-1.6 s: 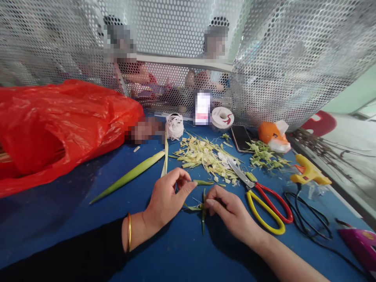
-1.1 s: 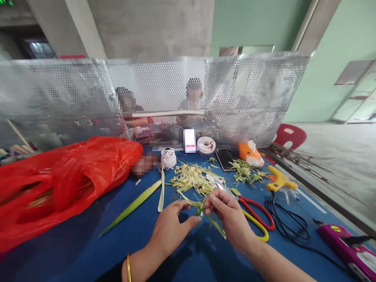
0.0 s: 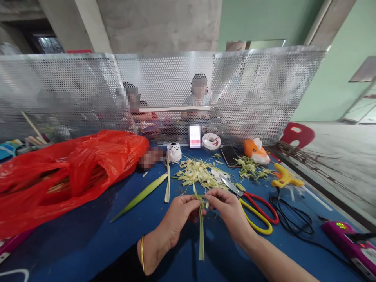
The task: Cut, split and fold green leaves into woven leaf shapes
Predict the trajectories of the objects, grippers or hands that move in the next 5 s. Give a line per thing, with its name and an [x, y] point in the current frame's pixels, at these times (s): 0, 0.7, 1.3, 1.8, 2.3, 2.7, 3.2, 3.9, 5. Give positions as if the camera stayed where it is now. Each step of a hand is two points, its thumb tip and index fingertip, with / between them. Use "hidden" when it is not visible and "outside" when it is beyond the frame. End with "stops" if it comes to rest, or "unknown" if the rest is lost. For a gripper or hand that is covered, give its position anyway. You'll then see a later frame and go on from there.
small woven green leaf piece: [200, 205] [200, 204] [200, 202] [200, 205] [204, 212] [202, 210] [206, 218] [199, 212] [195, 215]
left hand: [203, 202]/[204, 208] [206, 204]/[202, 208] [204, 198]/[201, 193] [206, 204]/[205, 207] [210, 211]/[210, 216] [209, 209]/[208, 212] [215, 219]/[214, 225] [205, 207]/[207, 211] [202, 206]/[202, 212]
right hand: [204, 195]/[207, 200] [206, 207]/[200, 198] [212, 203]/[208, 204] [214, 190]/[212, 196] [215, 189]/[217, 197] [222, 182]/[218, 176] [205, 206]/[209, 209] [205, 215]/[201, 195] [228, 200]/[225, 194]

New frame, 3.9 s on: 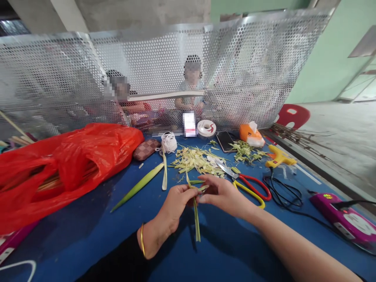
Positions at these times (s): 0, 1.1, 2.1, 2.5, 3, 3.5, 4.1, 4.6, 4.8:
small woven green leaf piece: [194, 196] [191, 199] [186, 192] [186, 184] [183, 180] [187, 184] [186, 185] [186, 183] [188, 182]
scissors with red and yellow handles: [239, 179] [239, 177] [228, 170] [225, 191] [220, 202] [218, 201] [216, 201] [213, 202] [220, 190]
left hand: [200, 191]/[202, 195] [197, 191]/[198, 196] [191, 183]/[190, 187] [185, 173]/[189, 178] [184, 172]/[185, 176] [189, 177]/[189, 183] [188, 176]/[189, 181] [186, 175]/[187, 178] [187, 175]/[187, 176]
right hand: [200, 198]/[196, 180] [223, 183]/[220, 178] [232, 160]/[227, 169] [215, 200]/[216, 191] [216, 216]/[213, 206] [210, 208]/[208, 200] [207, 206]/[212, 209] [204, 208]/[204, 209] [208, 194]/[208, 186]

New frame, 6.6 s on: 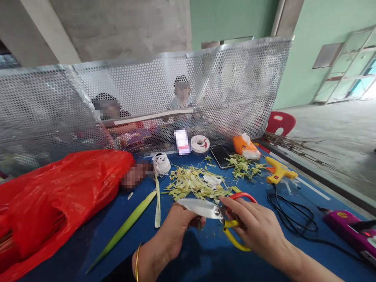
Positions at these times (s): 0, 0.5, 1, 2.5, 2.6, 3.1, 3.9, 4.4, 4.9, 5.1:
small woven green leaf piece: [181, 196] [168, 185] [175, 187] [178, 187] [178, 187] [177, 188] [175, 187] [183, 191] [191, 190] [190, 189]
scissors with red and yellow handles: [223, 214] [231, 209] [223, 219] [224, 223] [224, 223] [224, 222] [222, 223] [230, 209] [228, 209] [229, 215]
left hand: [204, 210]/[207, 210] [176, 182]/[178, 186] [182, 187]/[182, 190] [183, 189]/[183, 194] [183, 189]/[183, 195] [183, 188]/[183, 191] [183, 186]/[183, 190] [191, 188]/[189, 190] [190, 188]/[190, 196] [189, 187]/[189, 194]
right hand: [236, 214]/[220, 201] [226, 227]/[219, 199] [222, 238]/[205, 218] [220, 232]/[205, 221] [220, 232]/[204, 222] [222, 231]/[204, 221] [220, 231]/[206, 231] [229, 215]/[216, 204] [228, 216]/[212, 212] [230, 226]/[211, 217]

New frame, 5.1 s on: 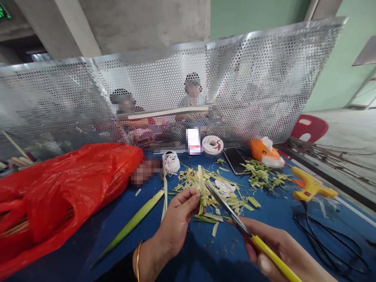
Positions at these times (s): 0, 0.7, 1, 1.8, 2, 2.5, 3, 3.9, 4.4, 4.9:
small woven green leaf piece: [203, 196] [204, 202] [202, 205] [201, 207] [202, 207] [211, 199] [206, 205] [216, 218] stops
scissors with red and yellow handles: [252, 236] [249, 243] [247, 244] [247, 245] [247, 244] [241, 216] [242, 210] stops
left hand: [202, 194]/[201, 201] [204, 199]/[203, 207] [203, 201]/[201, 211] [203, 201]/[202, 211] [203, 200]/[203, 210] [209, 202]/[207, 198] [203, 209]/[197, 203] [223, 220]/[219, 213] [218, 215]/[215, 217] [216, 214]/[216, 218]
right hand: [257, 255]/[226, 232] [245, 260]/[225, 248] [245, 259]/[222, 247] [245, 261]/[221, 243] [242, 258]/[223, 239] [251, 220]/[243, 203] [223, 218]/[221, 215] [214, 216]/[216, 225] [217, 206]/[220, 211] [215, 209]/[219, 219]

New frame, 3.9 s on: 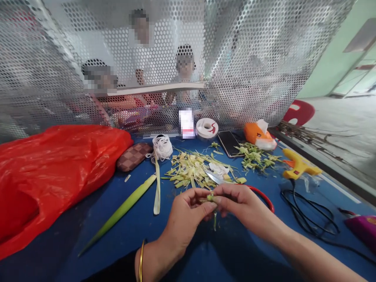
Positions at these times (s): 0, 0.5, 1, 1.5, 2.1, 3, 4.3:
left hand: [218, 203]/[214, 195] [213, 198]/[210, 199] [211, 197]/[210, 200] [211, 198]/[210, 201] [210, 198]/[209, 203] [210, 196]/[208, 203] [209, 191]/[210, 200]
right hand: [209, 199]/[211, 207] [213, 189]/[214, 193] [210, 192]/[213, 201] [210, 194]/[214, 202] [210, 199]/[213, 205] [209, 200]/[211, 205] [209, 198]/[214, 204]

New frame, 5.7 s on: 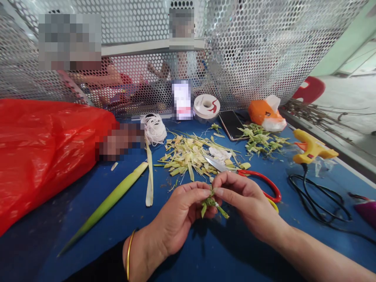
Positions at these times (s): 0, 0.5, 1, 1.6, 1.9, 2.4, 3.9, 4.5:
small woven green leaf piece: [211, 202] [212, 204] [215, 208] [211, 209] [213, 207] [214, 208] [215, 190] [217, 188]
left hand: [212, 192]/[215, 195] [213, 188]/[211, 194] [216, 197]/[212, 198] [211, 199]/[211, 200] [211, 198]/[210, 199] [215, 196]/[211, 198] [209, 181]/[209, 184] [213, 189]/[215, 189]
right hand: [214, 189]/[218, 194] [213, 188]/[216, 194] [212, 190]/[217, 200] [209, 190]/[217, 201] [211, 189]/[218, 199] [210, 188]/[218, 199] [218, 178]/[219, 182] [217, 179]/[218, 182]

